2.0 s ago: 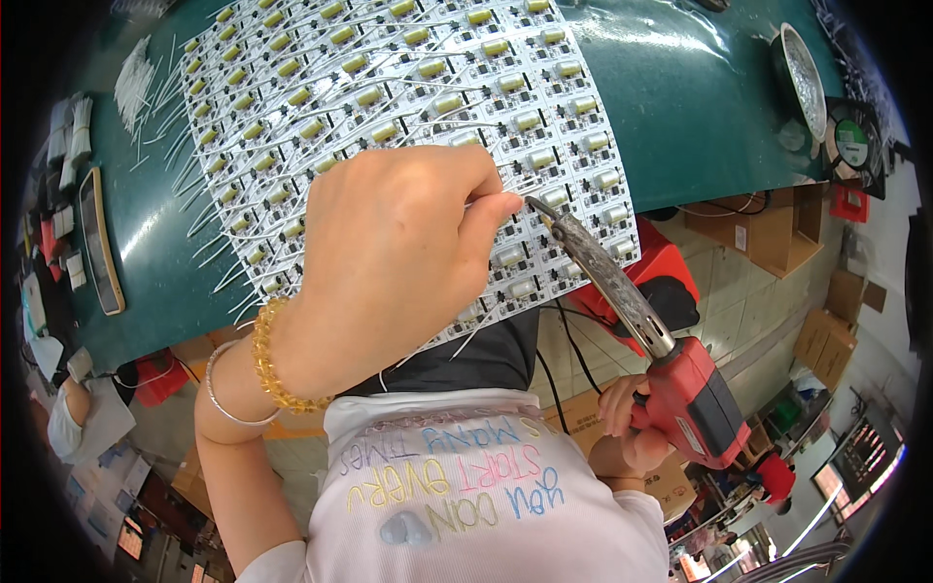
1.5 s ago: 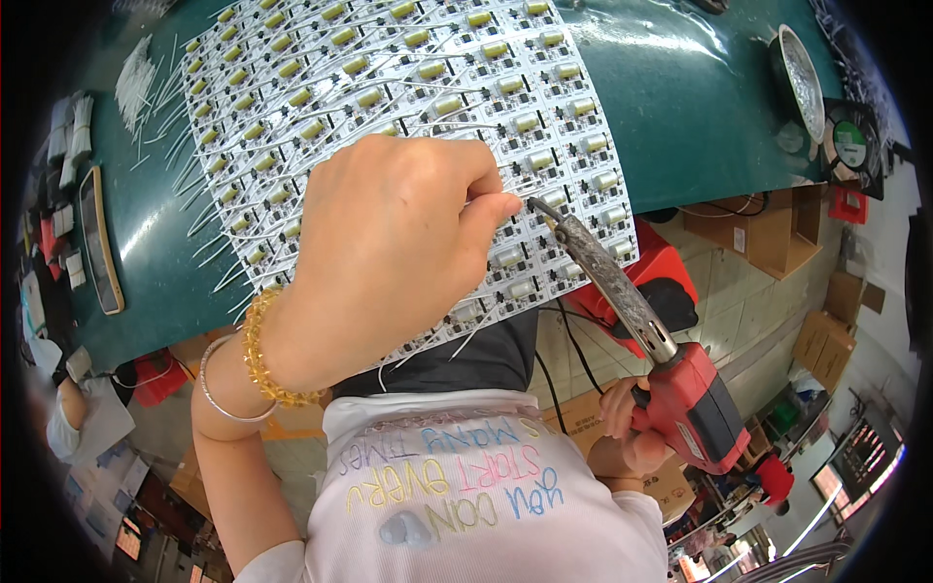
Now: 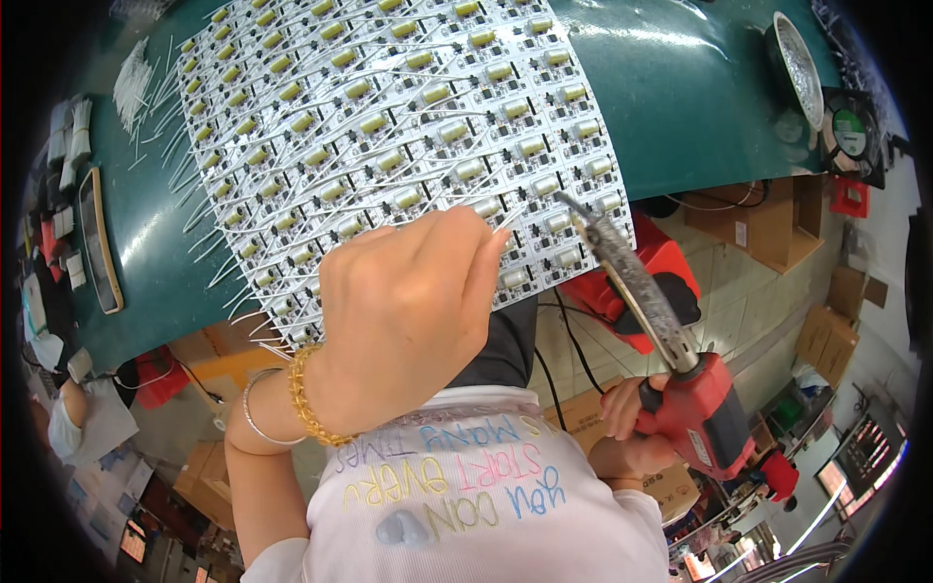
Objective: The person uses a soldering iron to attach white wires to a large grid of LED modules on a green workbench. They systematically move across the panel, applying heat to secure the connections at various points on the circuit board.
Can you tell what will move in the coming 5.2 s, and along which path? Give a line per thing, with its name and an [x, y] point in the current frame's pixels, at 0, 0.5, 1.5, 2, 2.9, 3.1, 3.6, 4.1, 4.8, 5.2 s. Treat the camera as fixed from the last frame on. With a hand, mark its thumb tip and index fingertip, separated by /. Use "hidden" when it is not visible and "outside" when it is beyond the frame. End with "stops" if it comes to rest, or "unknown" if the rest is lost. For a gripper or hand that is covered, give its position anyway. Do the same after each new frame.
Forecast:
red soldering gun: [690, 382] [662, 378] [672, 378] [694, 385] [660, 387] [671, 389] [679, 386] [686, 393] [655, 390] [661, 393]
left hand: [485, 246]/[467, 259] [486, 243]/[468, 267] [484, 236]/[469, 253] [435, 241]/[435, 240] [491, 228]/[479, 231] [493, 229]/[481, 231] [485, 230]/[481, 229] [503, 265]/[493, 267] stops
right hand: [670, 468]/[652, 371] [609, 437]/[623, 367] [620, 433]/[643, 364] [665, 473]/[660, 373] [600, 419]/[605, 407] [620, 414]/[627, 396] [642, 441]/[638, 376] [642, 442]/[634, 408] [595, 406]/[603, 405] [606, 427]/[610, 404]

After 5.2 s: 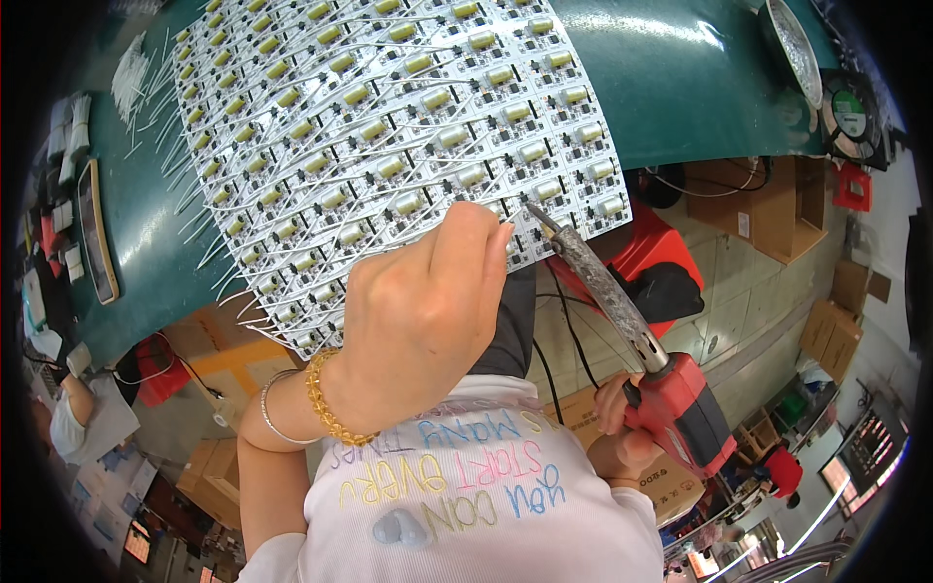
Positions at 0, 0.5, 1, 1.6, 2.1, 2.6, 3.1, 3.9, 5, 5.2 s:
red soldering gun: [663, 380] [669, 379] [681, 376] [697, 383] [663, 388] [657, 389] [677, 379] [714, 272] [710, 280] [716, 282]
left hand: [495, 237]/[485, 244] [503, 237]/[477, 255] [464, 251]/[469, 244] [456, 241]/[462, 238] [473, 246]/[477, 244] [465, 241]/[474, 238] [468, 243]/[477, 238] [140, 96]/[134, 92] [107, 121]/[105, 120] [108, 125]/[110, 127]
right hand: [607, 416]/[611, 392] [616, 431]/[639, 363] [648, 448]/[628, 396] [658, 451]/[652, 374] [612, 420]/[619, 396] [601, 432]/[617, 387] [641, 443]/[646, 366] [668, 337]/[673, 330] [658, 359]/[686, 273] [668, 368]/[687, 274]

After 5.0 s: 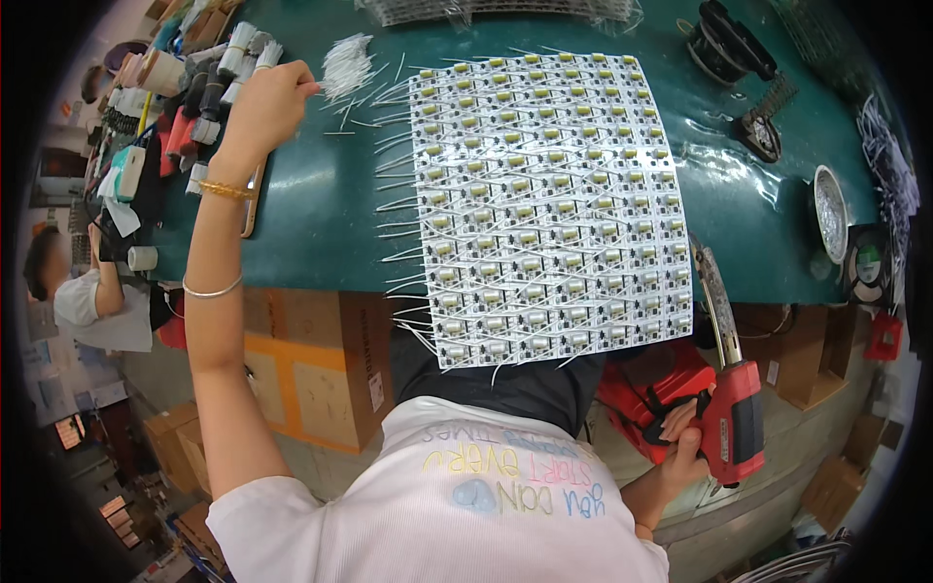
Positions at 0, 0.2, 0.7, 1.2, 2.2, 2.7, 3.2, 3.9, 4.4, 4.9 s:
red soldering gun: [732, 382] [736, 381] [683, 327] [682, 274] [739, 401] [706, 449] [693, 457] [680, 459] stops
white LED circuit panel: [551, 204] [551, 204] [536, 191] [528, 160] [551, 198] stops
small bunch of white wires: [324, 87] [329, 92] [331, 130] [355, 160] [587, 273] [606, 263] [606, 290] stops
left hand: [309, 86]/[305, 84] [319, 92]/[315, 94] [314, 139]/[314, 136] [345, 173]/[345, 168] [561, 273]/[560, 272] [584, 263]/[582, 267] [592, 300]/[587, 307] stops
right hand: [687, 432]/[716, 378] [694, 435]/[717, 377] [609, 359]/[639, 314] [603, 323]/[635, 277] [684, 458]/[703, 378] [672, 514]/[690, 438] [635, 484]/[663, 445] [620, 466]/[633, 465] [624, 468]/[632, 467] [621, 485]/[644, 445]

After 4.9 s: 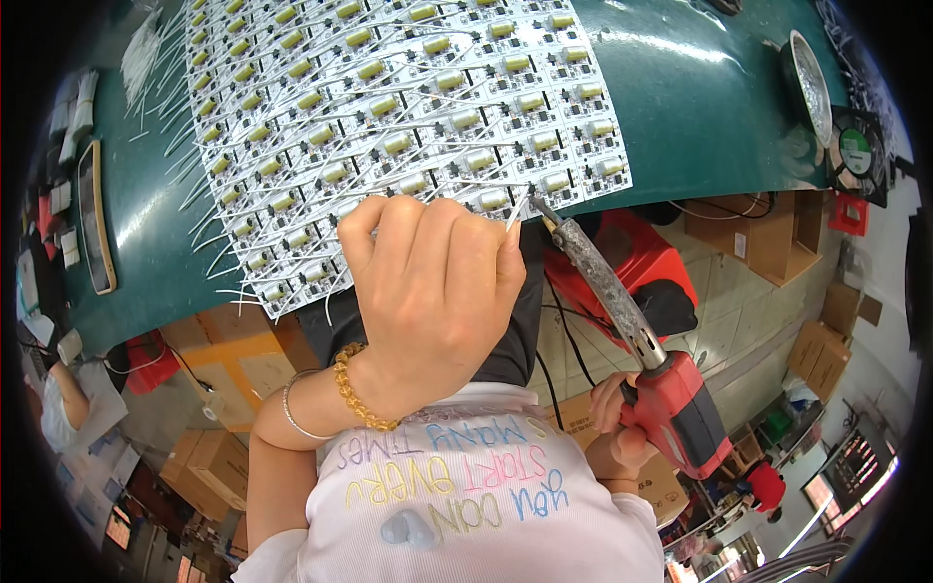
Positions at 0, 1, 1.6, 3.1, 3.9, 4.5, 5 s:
red soldering gun: [662, 379] [699, 376] [686, 367] [686, 366] [701, 376] [691, 373] [664, 371]
white LED circuit panel: [394, 99] [402, 65] stops
small bunch of white wires: [515, 213] [562, 156] [557, 163] [560, 164] [568, 197] stops
left hand: [501, 227]/[488, 246] [515, 167]/[513, 162] [531, 169]/[520, 175] [533, 168]/[524, 173] [540, 212]/[543, 221] [539, 205]/[543, 226] [536, 205]/[541, 225]
right hand: [594, 428]/[614, 370] [673, 443]/[661, 357] [642, 451]/[649, 368] [657, 449]/[652, 357] [675, 437]/[661, 359] [661, 449]/[653, 358] [604, 405]/[610, 390]

